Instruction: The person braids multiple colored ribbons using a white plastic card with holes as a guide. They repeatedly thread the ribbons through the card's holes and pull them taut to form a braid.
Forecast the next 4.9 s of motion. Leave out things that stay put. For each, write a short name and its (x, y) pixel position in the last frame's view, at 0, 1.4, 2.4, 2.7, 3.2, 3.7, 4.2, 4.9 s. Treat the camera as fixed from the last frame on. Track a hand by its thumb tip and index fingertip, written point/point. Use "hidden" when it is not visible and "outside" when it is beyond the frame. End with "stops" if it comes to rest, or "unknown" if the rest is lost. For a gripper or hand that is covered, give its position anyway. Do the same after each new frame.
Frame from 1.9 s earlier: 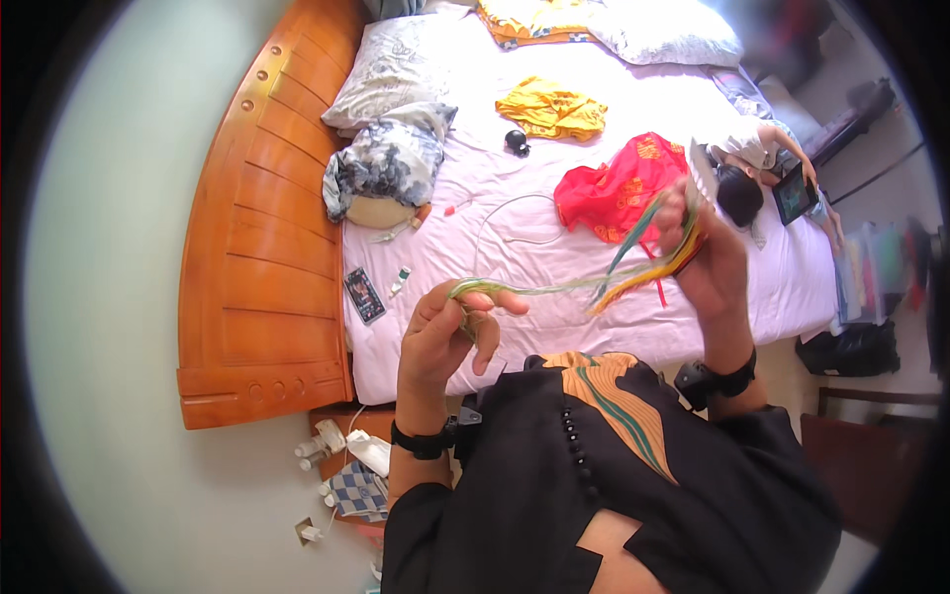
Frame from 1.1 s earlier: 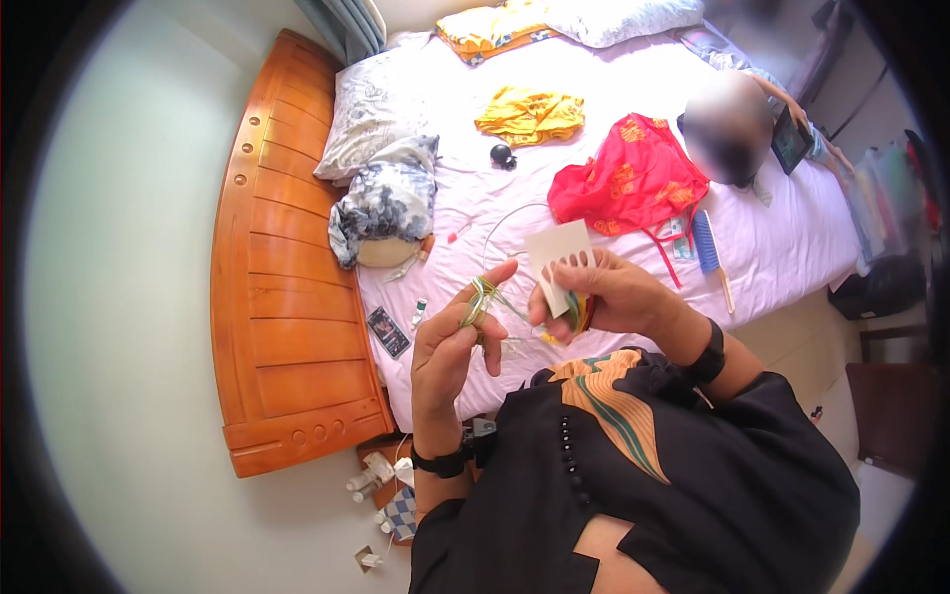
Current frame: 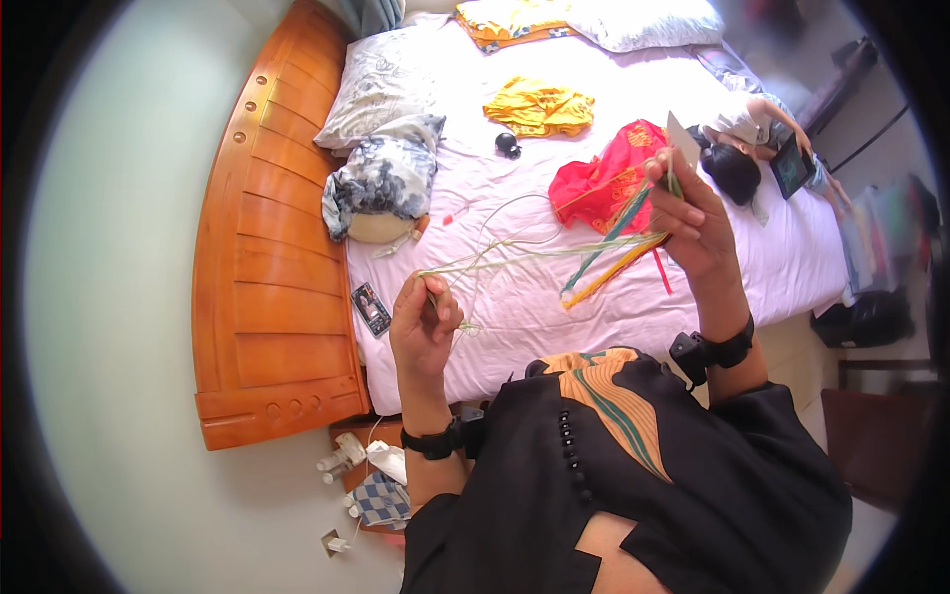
white card with holes and colored threads: (681, 151) (694, 145) (619, 195) (612, 204) (613, 202) (631, 194) (677, 185) (760, 151)
left hand: (413, 281)/(435, 290) (481, 299)/(498, 301) (595, 247)/(578, 171) (586, 248)/(586, 193) (578, 247)/(593, 230) (568, 247)/(581, 244) (571, 266)/(581, 258) (510, 278)/(530, 276)
right hand: (684, 153)/(660, 166) (683, 139)/(653, 137) (615, 195)/(585, 196) (606, 214)/(579, 214) (605, 208)/(574, 198) (624, 197)/(598, 192) (674, 174)/(617, 167) (782, 142)/(701, 119)

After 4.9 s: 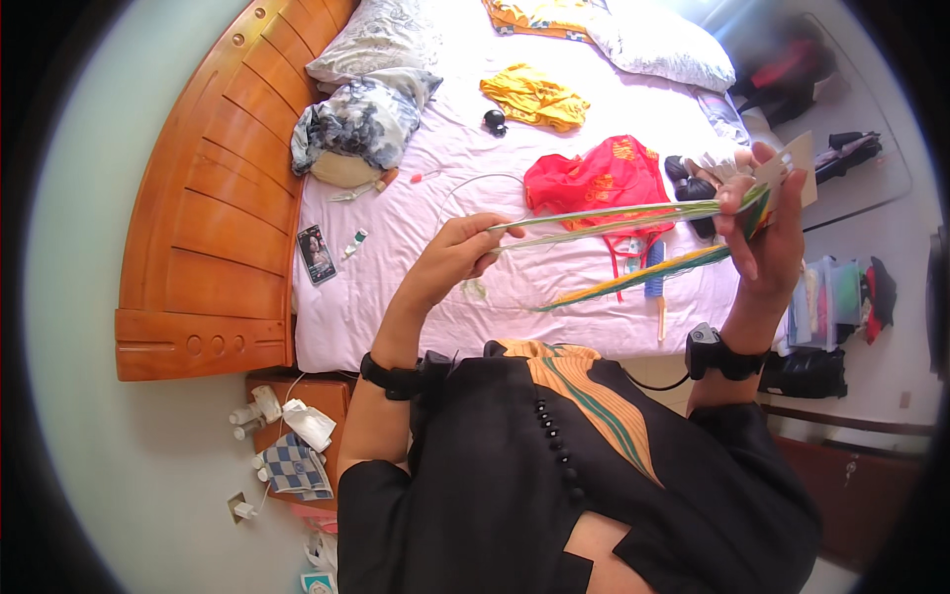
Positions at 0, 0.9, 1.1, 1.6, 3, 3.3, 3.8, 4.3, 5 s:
white card with holes and colored threads: (784, 175) (837, 179) (839, 175) (855, 157) (788, 152) (805, 164) (831, 177) (826, 181) (826, 186)
left hand: (501, 235)/(519, 239) (407, 271)/(419, 269) (400, 276)/(411, 271) (389, 282)/(401, 278) (591, 260)/(603, 243) (564, 266)/(578, 259) (545, 276)/(558, 265) (509, 219)/(514, 217) (512, 243)/(510, 218)
right hand: (803, 174)/(741, 135) (853, 179)/(822, 135) (852, 177)/(821, 135) (877, 163)/(850, 112) (816, 147)/(750, 105) (836, 156)/(779, 107) (870, 165)/(826, 107) (859, 181)/(822, 133) (861, 182)/(831, 135)

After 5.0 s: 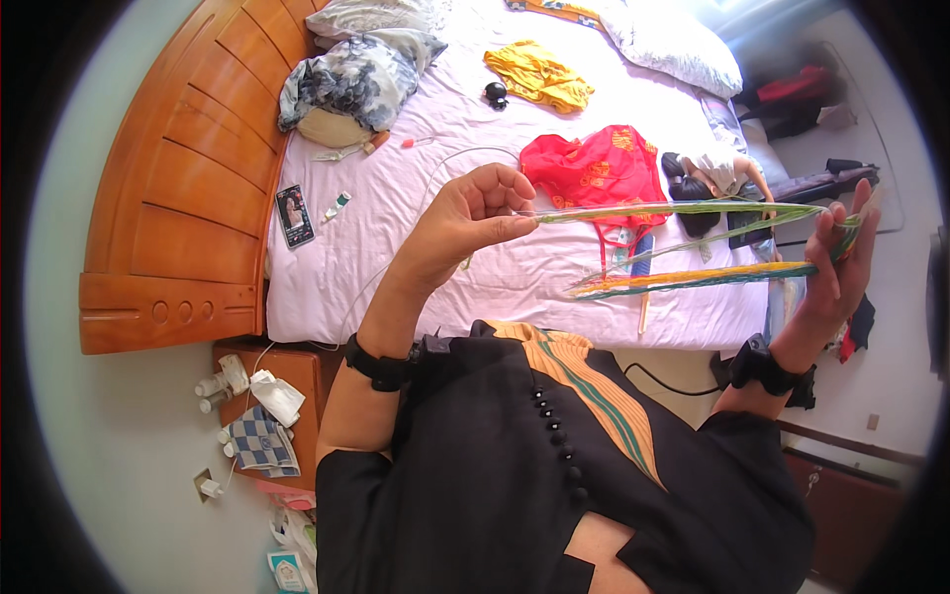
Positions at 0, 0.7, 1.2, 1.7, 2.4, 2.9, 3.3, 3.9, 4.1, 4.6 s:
white card with holes and colored threads: (855, 226) (863, 237) (867, 233) (869, 220) (886, 218) (872, 198) (809, 174) (761, 184) (744, 182) (733, 190)
left hand: (530, 224)/(529, 197) (501, 237)/(504, 205) (451, 222)/(465, 212) (424, 233)/(443, 226) (394, 246)/(408, 242) (461, 218)/(469, 213) (674, 208)/(683, 185) (675, 219)/(680, 175) (685, 214)/(693, 166) (684, 218)/(686, 151)
right hand: (877, 224)/(858, 175) (885, 230)/(871, 180) (890, 231)/(875, 177) (894, 218)/(875, 162) (904, 221)/(889, 169) (895, 201)/(863, 134) (829, 176)/(773, 129) (784, 174)/(708, 144) (761, 172)/(682, 163) (747, 177)/(682, 159)

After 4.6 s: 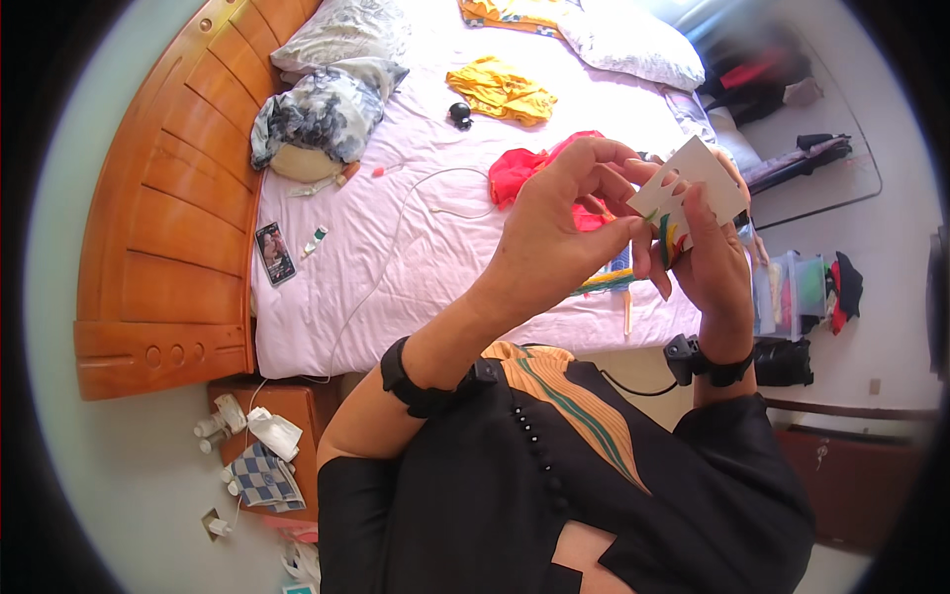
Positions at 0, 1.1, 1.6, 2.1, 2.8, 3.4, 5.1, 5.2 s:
left hand: (640, 225)/(636, 158) (618, 218)/(615, 160) (614, 227)/(614, 172) (614, 223)/(607, 171) (606, 209)/(605, 171) (619, 222)/(611, 178) (589, 221)/(588, 218) (588, 221)/(587, 219)
right hand: (700, 176)/(635, 166) (685, 176)/(640, 182) (700, 172)/(653, 163) (697, 170)/(651, 153) (699, 169)/(653, 152) (699, 168)/(653, 155) (708, 165)/(638, 165) (708, 164)/(635, 165)

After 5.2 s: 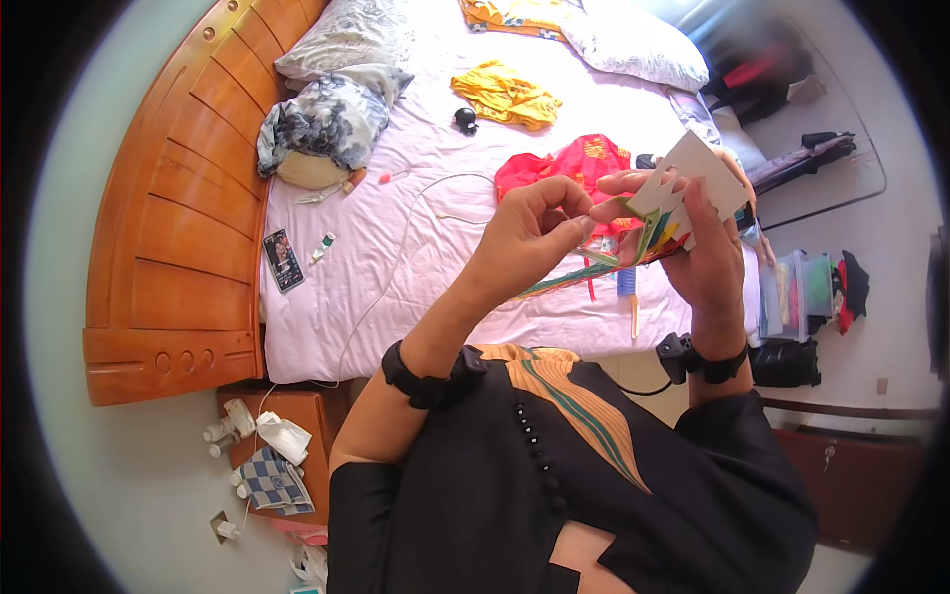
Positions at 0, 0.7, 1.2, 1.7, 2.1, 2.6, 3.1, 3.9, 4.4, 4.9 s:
white card with holes and colored threads: (687, 184) (744, 174) (721, 164) (780, 165) (825, 169) (766, 166) (785, 165) (735, 139) (819, 154) (829, 147)
left hand: (593, 226)/(592, 224) (481, 268)/(474, 274) (434, 287)/(433, 300) (424, 296)/(422, 310) (404, 310)/(400, 325) (611, 284)/(657, 225) (534, 306)/(563, 255) (479, 302)/(493, 261) (480, 301)/(494, 263) (483, 302)/(502, 272)
right hand: (711, 168)/(639, 170) (768, 159)/(688, 141) (741, 153)/(664, 155) (802, 153)/(726, 142) (855, 153)/(794, 122) (791, 150)/(721, 161) (806, 155)/(739, 158) (826, 145)/(735, 114) (856, 139)/(799, 89) (854, 141)/(805, 79)

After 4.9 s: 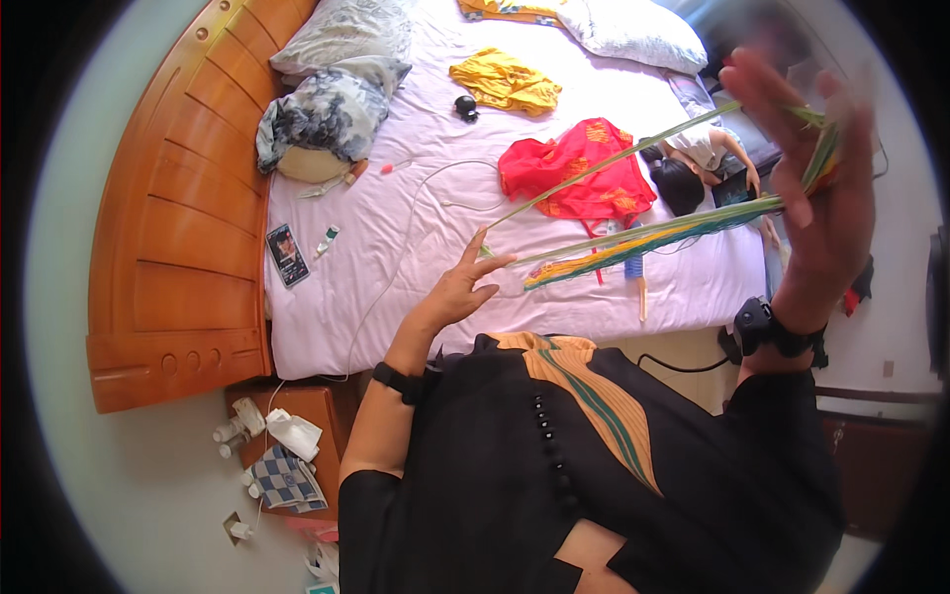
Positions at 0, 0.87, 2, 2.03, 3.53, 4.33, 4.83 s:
white card with holes and colored threads: (834, 126) (858, 125) (556, 231) (554, 227) (671, 173) (664, 168) (666, 177)
left hand: (493, 289)/(511, 258) (470, 271)/(479, 259) (533, 245)/(528, 280) (532, 243)/(526, 279) (510, 244)/(509, 247) (603, 218)/(578, 179) (502, 194)/(496, 174)
right hand: (861, 122)/(813, 61) (874, 130)/(835, 77) (556, 213)/(529, 229) (554, 211)/(525, 229) (640, 180)/(631, 168) (634, 182)/(617, 164) (625, 196)/(620, 172)

